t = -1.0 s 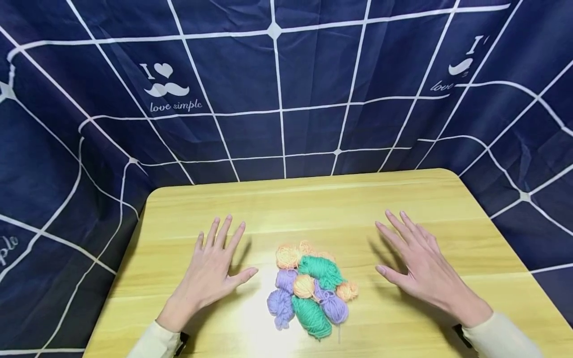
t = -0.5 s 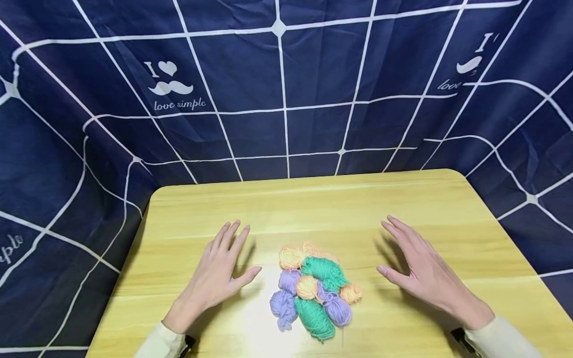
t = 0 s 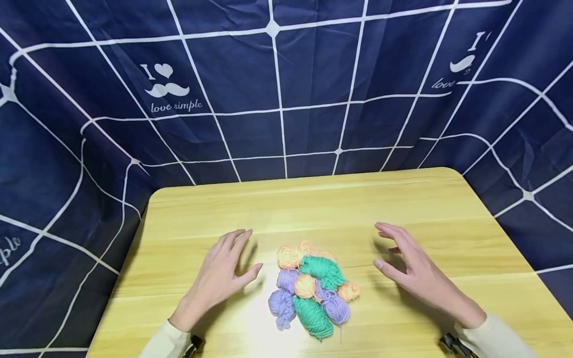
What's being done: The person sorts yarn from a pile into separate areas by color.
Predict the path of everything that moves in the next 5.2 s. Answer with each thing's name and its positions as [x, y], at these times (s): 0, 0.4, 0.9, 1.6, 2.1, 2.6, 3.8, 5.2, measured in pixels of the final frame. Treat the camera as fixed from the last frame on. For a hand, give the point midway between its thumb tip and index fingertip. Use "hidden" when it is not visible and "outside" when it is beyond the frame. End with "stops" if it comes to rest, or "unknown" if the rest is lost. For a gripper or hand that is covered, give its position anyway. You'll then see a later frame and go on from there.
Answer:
left hand: [264, 249] [270, 252] [278, 254] [286, 255] [289, 256] [294, 258] [296, 258] [292, 258]
right hand: [385, 244] [374, 248] [364, 250] [349, 257] [343, 263] [339, 266] [335, 269] [335, 269]

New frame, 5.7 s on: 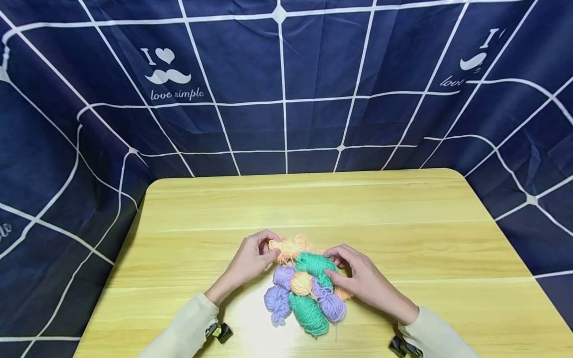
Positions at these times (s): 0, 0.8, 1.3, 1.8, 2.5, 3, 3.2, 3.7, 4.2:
peach yarn skein: [290, 248] [290, 241] [285, 230] [284, 221] [282, 213] [282, 210] stops
left hand: [288, 251] [285, 241] [280, 231] [279, 223] [278, 215] [278, 211] stops

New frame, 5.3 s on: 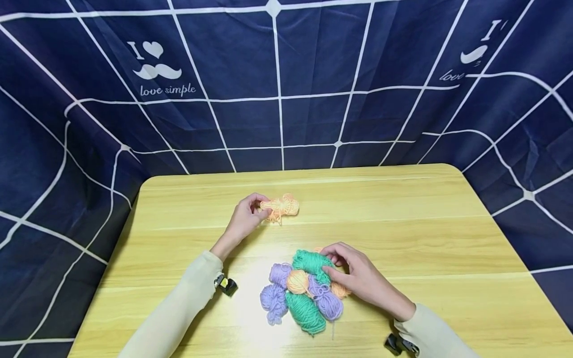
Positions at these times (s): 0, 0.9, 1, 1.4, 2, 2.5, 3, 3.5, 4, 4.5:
left hand: [278, 208] [274, 209] [273, 209] [272, 207] [272, 214] [273, 223] [275, 231] [280, 242] [290, 256] [298, 268]

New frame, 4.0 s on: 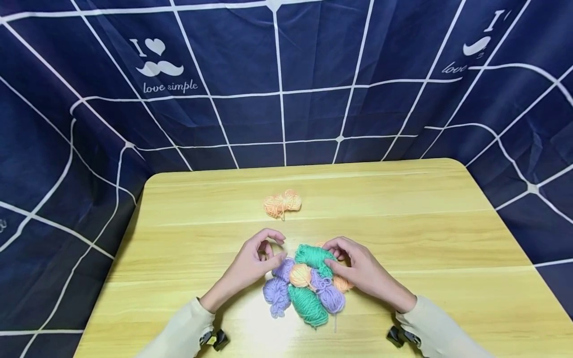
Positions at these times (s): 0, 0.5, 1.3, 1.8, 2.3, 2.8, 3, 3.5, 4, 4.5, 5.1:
green yarn skein: [317, 259] [317, 259] [318, 259] [318, 258] [319, 258] [319, 256] [319, 255] [321, 251] [323, 249] [329, 243] [337, 241]
left hand: [293, 250] [300, 262] [308, 276] stops
right hand: [333, 259] [333, 259] [335, 260] [337, 259] [337, 258] [336, 256] [337, 254] [342, 251] [344, 248] [350, 244] [360, 241]

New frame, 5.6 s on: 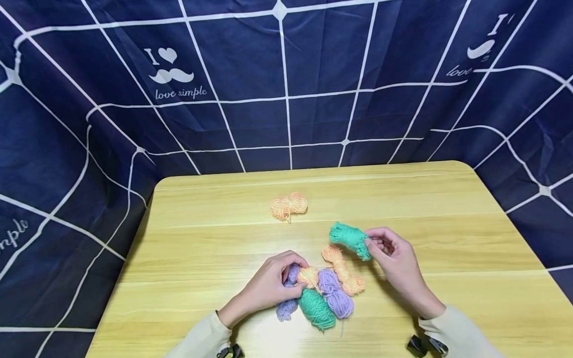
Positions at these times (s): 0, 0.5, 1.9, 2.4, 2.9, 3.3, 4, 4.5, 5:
green yarn skein: [351, 240] [361, 236] [393, 232] [402, 230] [414, 229] [419, 229] [426, 232] [429, 236] [431, 236]
right hand: [375, 241] [386, 238] [417, 236] [427, 233] [439, 232] [445, 232] [452, 233] [455, 238] [456, 240]

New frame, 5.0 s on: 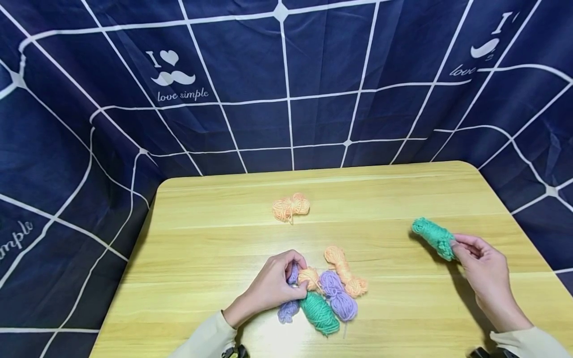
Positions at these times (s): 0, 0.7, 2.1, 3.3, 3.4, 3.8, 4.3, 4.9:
green yarn skein: [434, 238] [432, 242] [435, 247] [430, 248] stops
small peach yarn ball: [309, 278] [308, 274] [308, 272] [307, 269] stops
left hand: [314, 280] [312, 275] [312, 273] [311, 269] stops
right hand: [461, 241] [456, 246] [459, 251] [463, 245] [464, 245] [460, 246] [452, 248] [437, 252]

